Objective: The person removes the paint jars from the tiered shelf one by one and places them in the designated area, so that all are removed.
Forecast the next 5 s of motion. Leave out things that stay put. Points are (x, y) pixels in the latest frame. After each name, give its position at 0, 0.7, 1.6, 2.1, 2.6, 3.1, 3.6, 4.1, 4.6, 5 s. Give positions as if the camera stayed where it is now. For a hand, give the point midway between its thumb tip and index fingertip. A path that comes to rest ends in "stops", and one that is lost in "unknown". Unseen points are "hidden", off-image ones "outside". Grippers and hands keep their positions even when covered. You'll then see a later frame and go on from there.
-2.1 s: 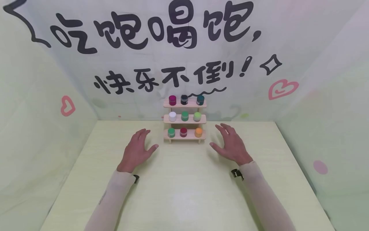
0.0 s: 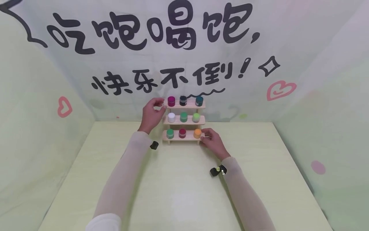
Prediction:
magenta paint jar: (171, 101) (171, 100) (161, 107) (155, 120) (151, 129) (151, 136) (152, 140) stops
left hand: (165, 102) (173, 99) (163, 106) (156, 119) (152, 129) (152, 136) (152, 140) (152, 141) (151, 135) (153, 127)

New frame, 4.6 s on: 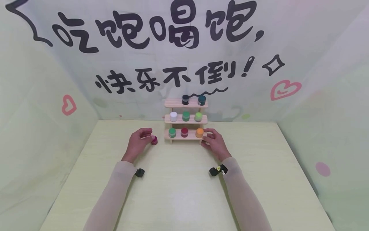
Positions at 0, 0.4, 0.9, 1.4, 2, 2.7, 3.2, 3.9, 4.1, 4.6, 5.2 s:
black paint jar: (185, 99) (185, 99) (185, 99) (185, 99) (185, 99) (185, 99) (185, 99) (180, 103) (177, 105) (167, 113) (159, 121)
left hand: (153, 134) (155, 125) (159, 115) (166, 109) (176, 101) (184, 97) (187, 98) (181, 103) (178, 105) (169, 112) (160, 120)

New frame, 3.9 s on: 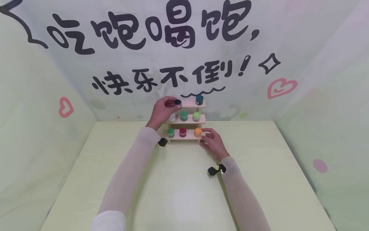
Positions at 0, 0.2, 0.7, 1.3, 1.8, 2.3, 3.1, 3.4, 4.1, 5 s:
black paint jar: (178, 103) (175, 105) (165, 113) (157, 121) (152, 127) (145, 132) (141, 139) stops
left hand: (179, 103) (176, 105) (167, 112) (158, 120) (153, 126) (146, 131) (140, 139) (141, 140) (140, 138) (150, 123)

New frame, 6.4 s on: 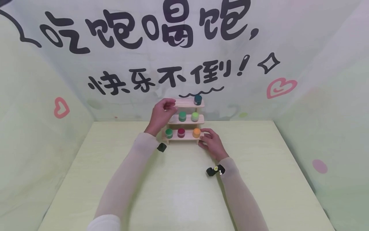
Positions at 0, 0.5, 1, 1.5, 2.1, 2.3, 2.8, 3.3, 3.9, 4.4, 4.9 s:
dark teal paint jar: (198, 99) (198, 99) (198, 99) (198, 99) (190, 104) (184, 106) (174, 112) (162, 118) (149, 126) (137, 132) (128, 138)
left hand: (177, 105) (189, 100) (198, 97) (200, 99) (192, 104) (186, 105) (175, 111) (163, 117) (150, 125) (137, 131) (128, 137)

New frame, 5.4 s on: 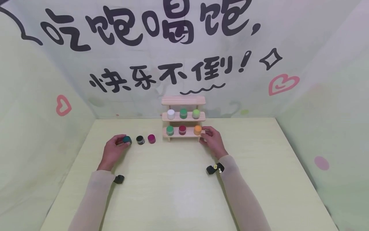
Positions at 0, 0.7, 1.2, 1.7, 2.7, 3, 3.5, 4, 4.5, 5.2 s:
white paint jar: (171, 114) (171, 114) (171, 114) (171, 114) (171, 114) (171, 114) (171, 113) (170, 114) (169, 116) (161, 120)
left hand: (126, 139) (127, 137) (130, 131) (136, 127) (159, 115) (165, 113) (170, 112) (170, 113) (169, 115) (162, 119)

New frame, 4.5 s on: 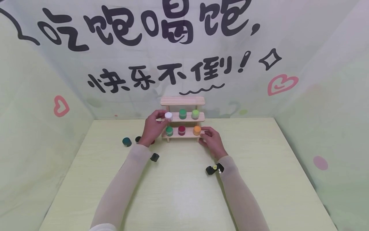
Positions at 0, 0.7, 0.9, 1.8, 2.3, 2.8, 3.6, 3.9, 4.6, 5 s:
white paint jar: (168, 116) (161, 121) (158, 125) (149, 144) (149, 149) (149, 150) (150, 150) (150, 150) (150, 150) hidden
left hand: (169, 115) (161, 120) (159, 124) (150, 144) (149, 149) (149, 150) (148, 142) (152, 136) (165, 123) (173, 116)

